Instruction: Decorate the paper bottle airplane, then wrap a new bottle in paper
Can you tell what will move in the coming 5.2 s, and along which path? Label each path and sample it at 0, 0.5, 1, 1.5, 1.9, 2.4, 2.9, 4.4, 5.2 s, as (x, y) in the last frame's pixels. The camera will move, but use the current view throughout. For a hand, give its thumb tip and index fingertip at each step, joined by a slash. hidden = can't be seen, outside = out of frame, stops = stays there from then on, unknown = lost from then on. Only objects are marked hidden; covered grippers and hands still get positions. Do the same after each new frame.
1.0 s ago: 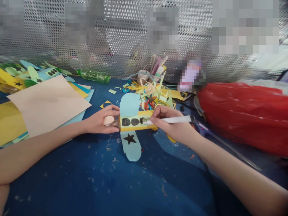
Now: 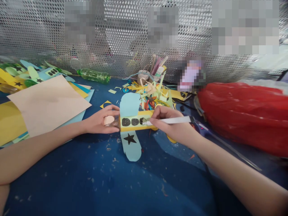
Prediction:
white marker with black tip: (168, 121) (176, 115) (170, 118) stops
right hand: (148, 120)/(155, 122) (155, 111)/(162, 116) (150, 116)/(159, 117) (150, 117)/(158, 118) (150, 116)/(159, 119) (151, 116)/(159, 118) stops

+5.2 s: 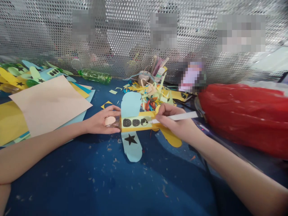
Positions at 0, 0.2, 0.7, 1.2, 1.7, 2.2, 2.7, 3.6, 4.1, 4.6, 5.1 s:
right hand: (154, 116)/(161, 118) (155, 115)/(162, 118) (153, 117)/(161, 119) (153, 118)/(161, 120) (152, 120)/(158, 122) (151, 119)/(158, 121) (150, 120)/(158, 121) (152, 120)/(160, 121) stops

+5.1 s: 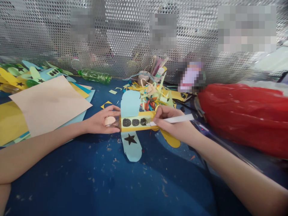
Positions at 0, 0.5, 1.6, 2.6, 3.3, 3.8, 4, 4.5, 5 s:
yellow and blue paper bottle airplane: (137, 121) (137, 121) (137, 121) (137, 121) (137, 121) (137, 121) (137, 121) (137, 122) (132, 106)
white marker with black tip: (171, 120) (173, 118) (173, 117) (172, 118) (171, 119) (170, 120) (172, 118) (175, 117) (160, 163)
left hand: (118, 131)/(125, 116) (118, 131)/(125, 118) (118, 131)/(125, 117) (118, 131)/(125, 117) (118, 131)/(126, 116) (118, 131)/(126, 116) (118, 131)/(126, 116) (118, 130)/(124, 116) (115, 112)/(119, 105)
right hand: (152, 121)/(159, 121) (155, 116)/(162, 118) (155, 116)/(162, 119) (154, 118)/(162, 120) (151, 118)/(160, 120) (150, 119)/(159, 120) (152, 118)/(161, 119) (157, 113)/(164, 117) (143, 159)/(150, 156)

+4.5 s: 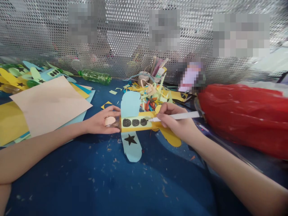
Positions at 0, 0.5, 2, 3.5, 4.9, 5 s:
yellow and blue paper bottle airplane: (137, 122) (132, 107) (131, 117) (128, 111) (123, 116) (123, 116)
white marker with black tip: (175, 117) (160, 163) (162, 118) (169, 114) (160, 136) (158, 134)
left hand: (118, 131)/(124, 117) (115, 112)/(119, 105) (118, 125)/(122, 123) (116, 116)/(122, 107) (127, 143)/(130, 135) (129, 152)/(130, 136)
right hand: (157, 114)/(164, 118) (144, 159)/(150, 156) (156, 115)/(147, 102) (157, 110)/(161, 103) (146, 127)/(145, 131) (144, 127)/(146, 128)

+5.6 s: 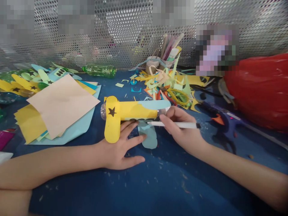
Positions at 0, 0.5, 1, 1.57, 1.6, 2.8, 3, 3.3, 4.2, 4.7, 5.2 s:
white marker with black tip: (174, 125) (164, 127) (173, 125) (168, 134) (168, 134) (174, 129) (176, 129) (174, 129) (171, 124) (169, 121) (168, 119)
right hand: (158, 116)/(169, 125) (151, 123)/(159, 127) (159, 118)/(170, 125) (154, 125)/(165, 134) (154, 126)/(165, 135) (161, 121)/(171, 130) (164, 122)/(174, 131) (161, 122)/(171, 130) (158, 114)/(165, 123) (159, 110)/(166, 119) (158, 110)/(166, 118)

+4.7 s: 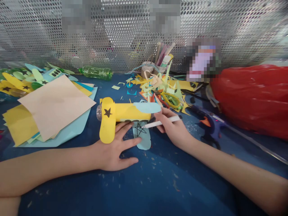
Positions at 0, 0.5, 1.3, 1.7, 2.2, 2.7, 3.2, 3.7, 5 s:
right hand: (152, 112)/(159, 121) (152, 112)/(159, 119) (151, 114)/(159, 121) (151, 114)/(160, 121) (151, 115)/(159, 122) (152, 114)/(160, 121) (152, 113)/(160, 121) (151, 114)/(160, 121) (147, 117)/(157, 124)

